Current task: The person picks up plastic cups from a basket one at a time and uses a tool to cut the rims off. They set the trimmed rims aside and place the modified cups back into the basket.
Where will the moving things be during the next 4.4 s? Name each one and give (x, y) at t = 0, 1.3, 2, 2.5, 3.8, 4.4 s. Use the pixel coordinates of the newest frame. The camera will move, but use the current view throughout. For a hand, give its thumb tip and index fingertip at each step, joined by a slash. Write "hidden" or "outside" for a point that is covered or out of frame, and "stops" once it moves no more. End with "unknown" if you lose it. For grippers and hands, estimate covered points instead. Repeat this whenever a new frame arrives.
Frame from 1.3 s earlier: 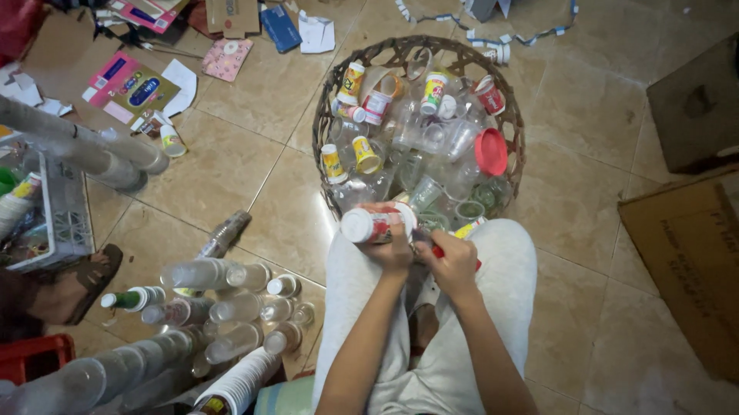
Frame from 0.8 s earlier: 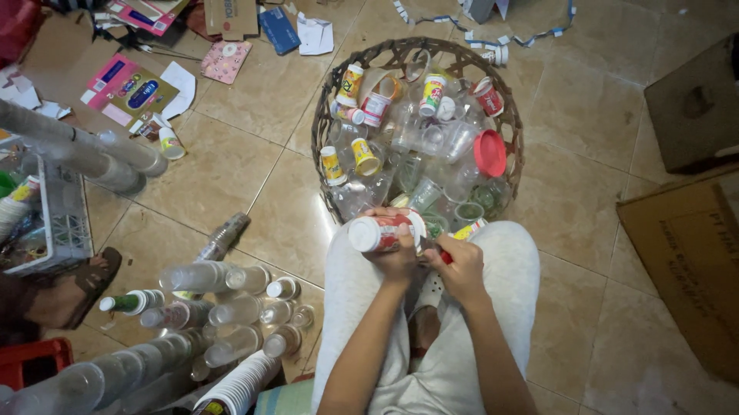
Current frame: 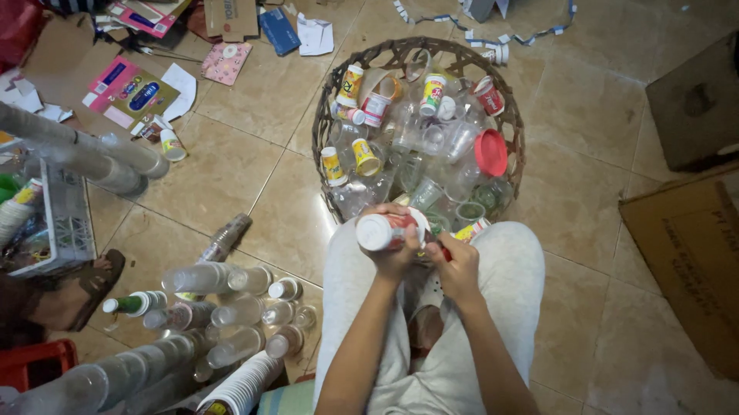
red and white plastic cup: (391, 231) (384, 214) (399, 228) (397, 226) (393, 224) (411, 214)
red utility knife: (443, 251) (434, 252) (448, 253) (448, 255) (471, 264) (440, 253)
left hand: (417, 224)/(383, 212) (386, 214)/(366, 200) (410, 227)/(378, 202) (408, 228)/(383, 196) (401, 228)/(388, 189) (410, 201)/(417, 201)
right hand: (427, 247)/(438, 256) (414, 247)/(430, 250) (431, 246)/(440, 258) (433, 250)/(441, 263) (485, 237)/(466, 253) (421, 254)/(438, 236)

